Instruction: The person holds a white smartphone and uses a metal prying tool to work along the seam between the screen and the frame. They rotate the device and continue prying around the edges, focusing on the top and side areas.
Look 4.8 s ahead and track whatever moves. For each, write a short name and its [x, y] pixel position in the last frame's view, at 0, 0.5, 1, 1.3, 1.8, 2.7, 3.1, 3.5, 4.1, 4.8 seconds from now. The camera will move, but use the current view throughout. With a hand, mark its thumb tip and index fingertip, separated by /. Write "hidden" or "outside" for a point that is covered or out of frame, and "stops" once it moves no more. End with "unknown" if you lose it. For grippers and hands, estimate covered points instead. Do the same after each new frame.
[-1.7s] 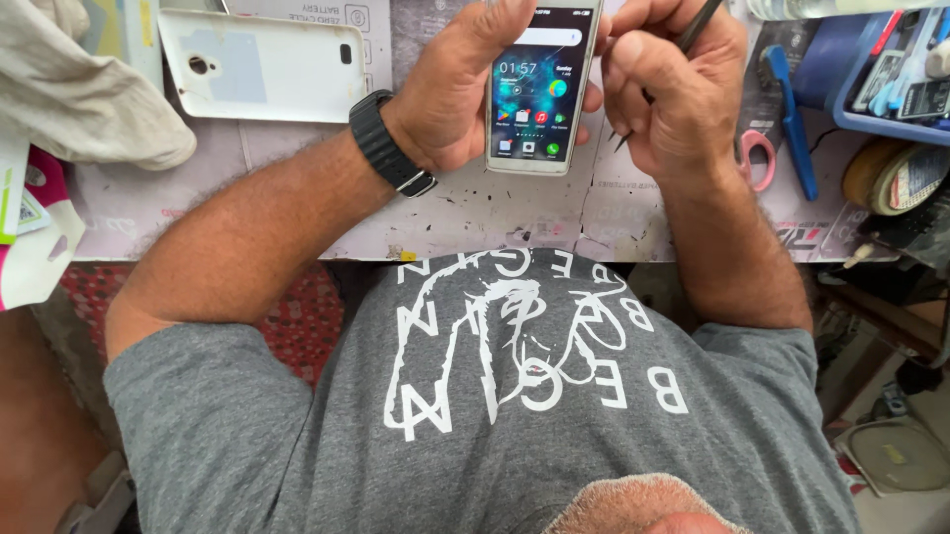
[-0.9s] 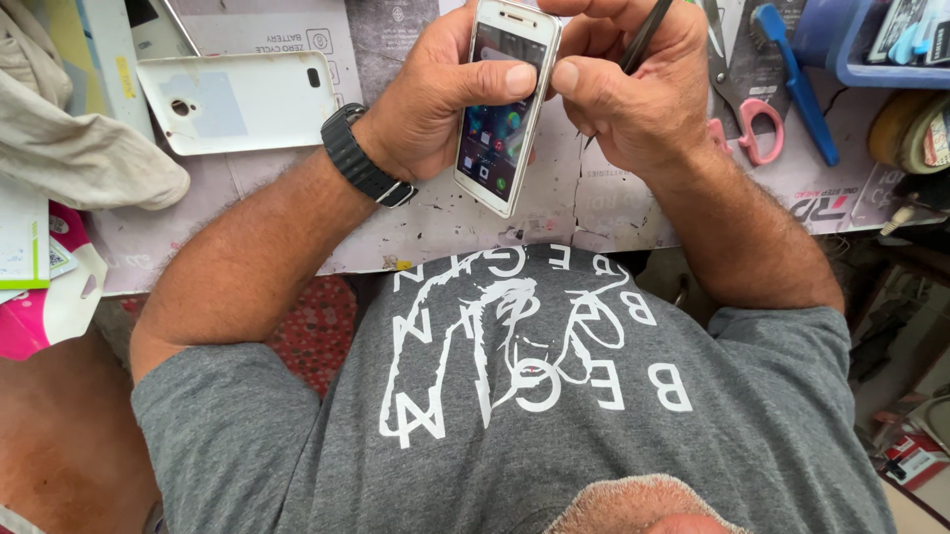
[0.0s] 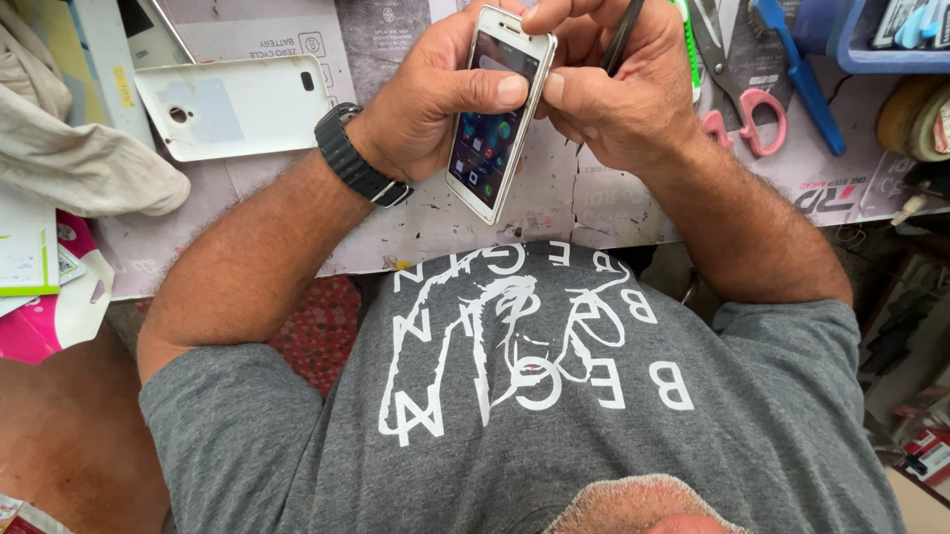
white smartphone: [500, 114] [481, 106] [466, 93] [465, 93] [464, 90] [452, 87] [456, 80] [465, 77] [471, 76] [464, 70]
metal tweezers (prying tool): [619, 47] [658, 80] [648, 48] [659, 53] [646, 38] [654, 15] [656, 9] [666, 3] [668, 26] [635, 31]
left hand: [513, 90]/[534, 33] [482, 58]/[523, 40] [455, 48]/[487, 41] [464, 47]/[497, 17] [462, 48]/[498, 9] outside/[484, 22] outside/[485, 4] outside outside/[472, 9] outside/[500, 1]
right hand: [550, 81]/[542, 30] outside/[642, 27] [654, 66]/[674, 14] [652, 58]/[698, 11] [637, 46]/[689, 2] [650, 13]/outside [650, 9]/outside [663, 2]/outside [621, 35]/outside [611, 66]/outside

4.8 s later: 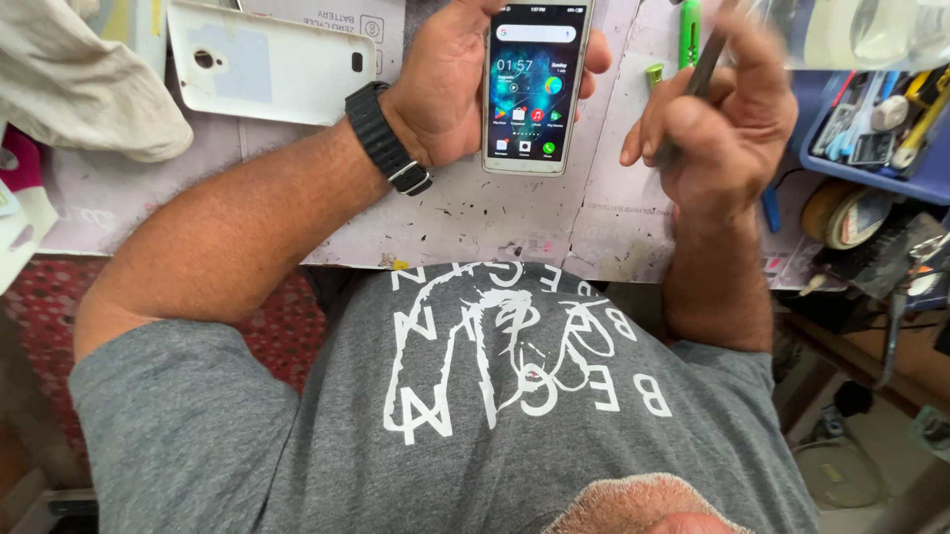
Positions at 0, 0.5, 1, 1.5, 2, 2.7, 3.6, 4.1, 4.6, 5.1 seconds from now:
white smartphone: [536, 82] [537, 106] [534, 111] [536, 113] [536, 114] [534, 109] [528, 107] [526, 112] [524, 119] [524, 121]
metal tweezers (prying tool): [698, 82] [764, 112] [719, 139] [712, 137] [711, 135] [701, 121] [695, 115] [699, 117] [703, 116] [688, 122]
left hand: outside/[582, 28] [547, 6]/[576, 41] [547, 3]/[572, 62] [552, 9]/[575, 66] [551, 11]/[574, 68] [556, 12]/[576, 57] [550, 7]/[573, 55] [546, 12]/[567, 61] [547, 15]/[557, 61] [544, 15]/[556, 65]
right hand: [679, 106]/[741, 1] [762, 120]/[722, 72] [670, 134]/[658, 103] [655, 127]/[650, 106] [654, 122]/[648, 105] [647, 105]/[636, 100] [642, 99]/[631, 91] [649, 108]/[633, 96] [643, 104]/[644, 87] [631, 111]/[636, 91]

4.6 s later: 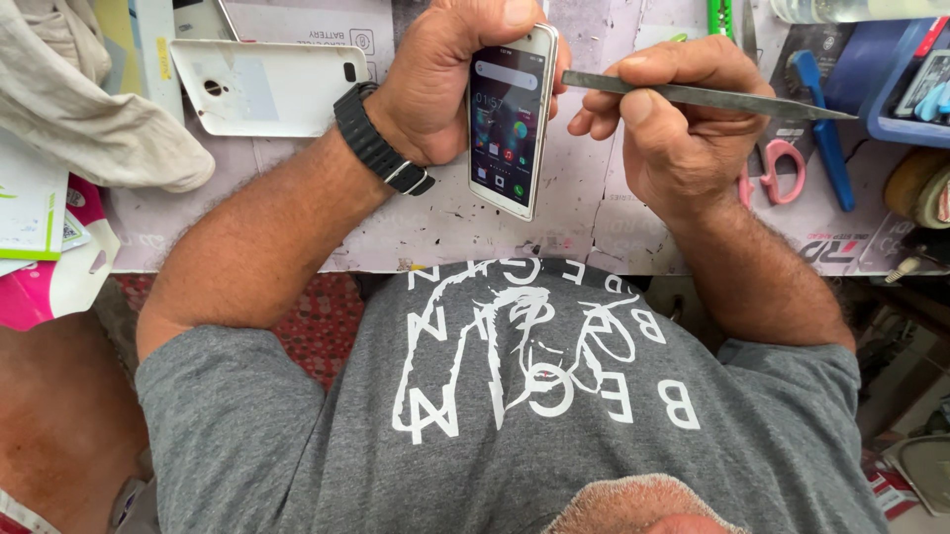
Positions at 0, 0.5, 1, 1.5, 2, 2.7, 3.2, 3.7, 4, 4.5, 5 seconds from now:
white smartphone: [509, 119] [509, 120] [509, 120] [510, 116] [507, 120] [510, 125] [510, 126] [509, 127] [510, 125] [502, 121] [488, 122]
metal tweezers (prying tool): [708, 98] [692, 107] [686, 105] [680, 96] [684, 124] [683, 135] [684, 137] [680, 131] [679, 131] [663, 110] [631, 110]
left hand: [520, 6]/[540, 53] [516, 6]/[540, 56] [520, 13]/[546, 62] [518, 10]/[551, 62] [516, 7]/[532, 64] [520, 12]/[527, 76] [519, 9]/[530, 75] [516, 11]/[537, 66] [519, 11]/[536, 69] [520, 16]/[529, 47] [507, 15]/[516, 38]
right hand: [638, 91]/[637, 72] [627, 99]/[628, 77] [620, 94]/[620, 79] [620, 86]/[621, 71] [619, 107]/[626, 85] [613, 122]/[619, 96] [607, 123]/[611, 101] [610, 123]/[614, 98] [610, 121]/[611, 99] [608, 100]/[608, 82] [588, 100]/[594, 79]

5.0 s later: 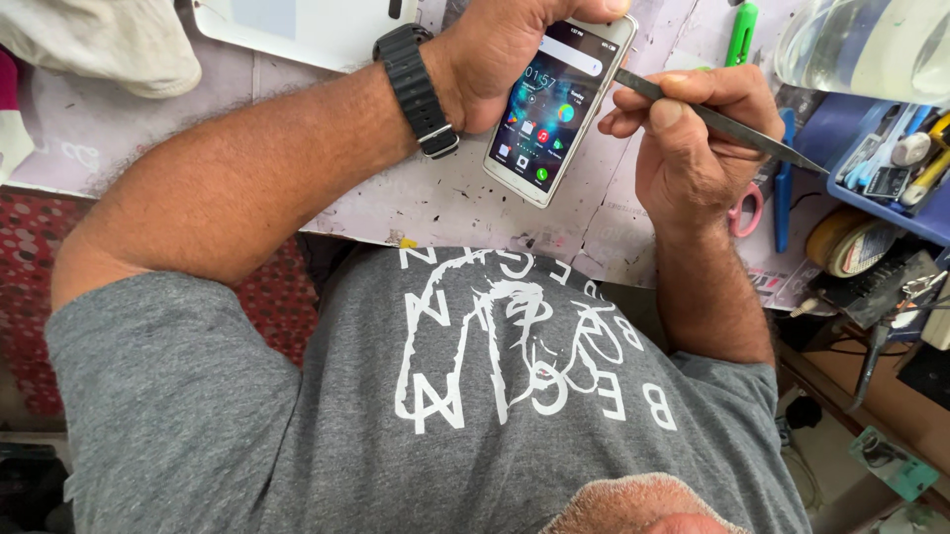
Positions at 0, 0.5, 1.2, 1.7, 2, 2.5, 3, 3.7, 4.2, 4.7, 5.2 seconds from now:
white smartphone: [558, 105] [561, 103] [571, 93] [582, 100] [590, 101] [587, 106] [591, 113] [570, 110] [580, 106] [582, 111] [591, 118]
metal tweezers (prying tool): [720, 123] [724, 115] [629, 145] stops
left hand: [613, 1]/[609, 27] [606, 2]/[608, 30] outside/[615, 20] outside/[628, 24] outside/[632, 34] [622, 7]/[627, 29] [637, 12]/[649, 47] outside/[603, 44] outside/[598, 55] outside/[616, 56] [659, 10]/[623, 63]
right hand: [667, 105]/[678, 86] [675, 103]/[680, 83] [654, 70]/[673, 15] [650, 74]/[662, 41] [651, 73]/[664, 31] [650, 71]/[666, 36] [644, 82]/[662, 32] [611, 99]/[639, 49] [617, 105]/[648, 52] [611, 107]/[642, 61] [643, 95]/[644, 76]

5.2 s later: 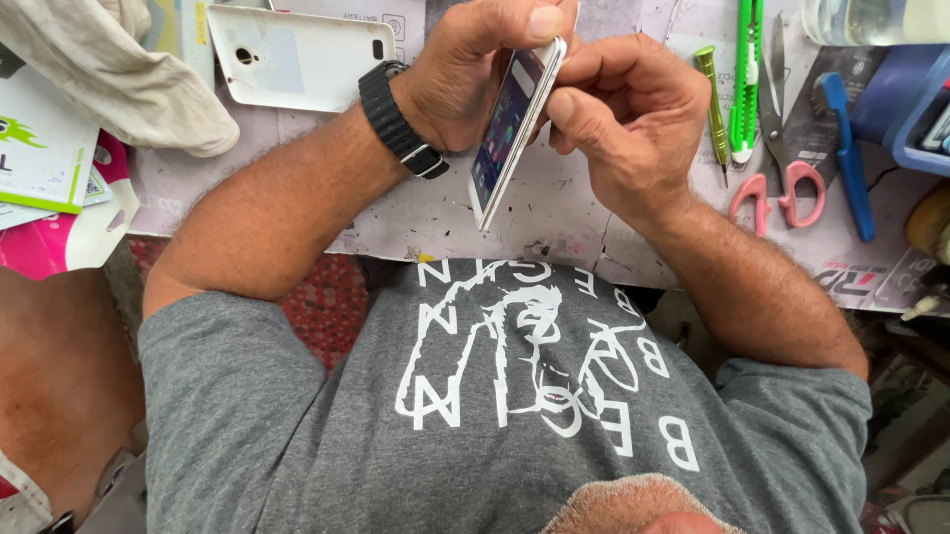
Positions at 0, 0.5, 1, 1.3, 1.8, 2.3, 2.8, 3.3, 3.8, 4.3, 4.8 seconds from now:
left hand: [542, 22]/[539, 74] [552, 24]/[544, 75] [551, 33]/[572, 61] [542, 38]/[566, 62] [540, 42]/[562, 69] [544, 45]/[561, 67] [539, 31]/[562, 53] [544, 29]/[565, 51] [543, 36]/[557, 60] stops
right hand: [562, 101]/[567, 82] [563, 88]/[584, 51] [568, 88]/[586, 32] [566, 91]/[588, 37] [563, 98]/[582, 40] [565, 101]/[586, 48] [569, 91]/[584, 51] [561, 87]/[576, 48] [561, 87]/[578, 44] [554, 87]/[568, 39] [555, 87]/[567, 31]

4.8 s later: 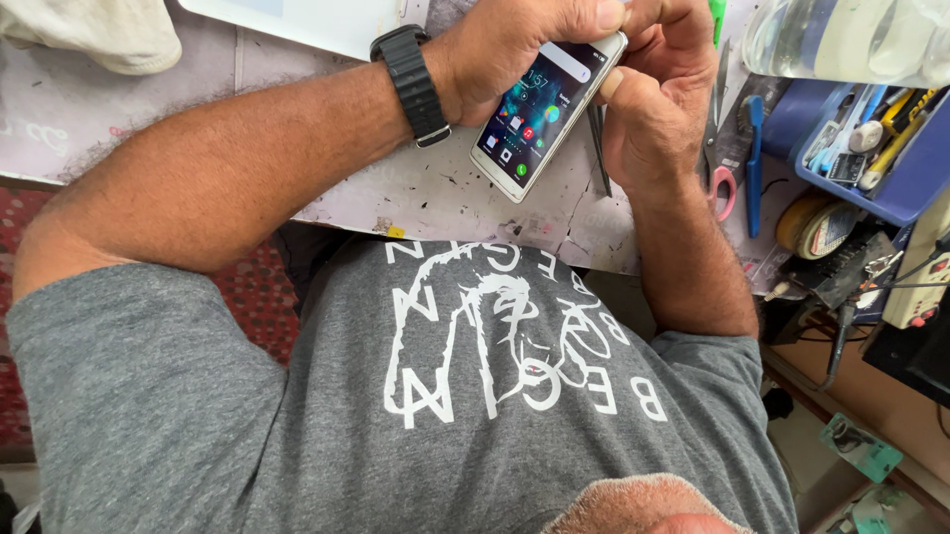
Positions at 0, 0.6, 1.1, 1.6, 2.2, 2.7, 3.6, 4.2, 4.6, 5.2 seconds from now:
white smartphone: [548, 108] [555, 106] [558, 104] [561, 105] [557, 101] [546, 102] [546, 96] [562, 108] [568, 110] [570, 107]
metal tweezers (prying tool): [595, 122] [595, 122] [595, 122] [595, 122] [595, 122] [595, 122] [632, 131] [751, 172] [723, 137] [697, 145]
left hand: [611, 17]/[614, 47] [599, 13]/[604, 40] [593, 13]/[595, 39] [597, 13]/[599, 35] [601, 15]/[605, 45] [597, 17]/[596, 53] [590, 5]/[578, 44] outside/[589, 62] outside/[594, 62] outside/[596, 48]
right hand: [607, 73]/[633, 18] [612, 79]/outside [610, 95]/[639, 12] [608, 98]/[638, 16] [596, 91]/[631, 18] [588, 90]/outside [647, 134]/[637, 103] [718, 145]/[702, 107] [690, 130]/[691, 93] [660, 136]/[677, 98]

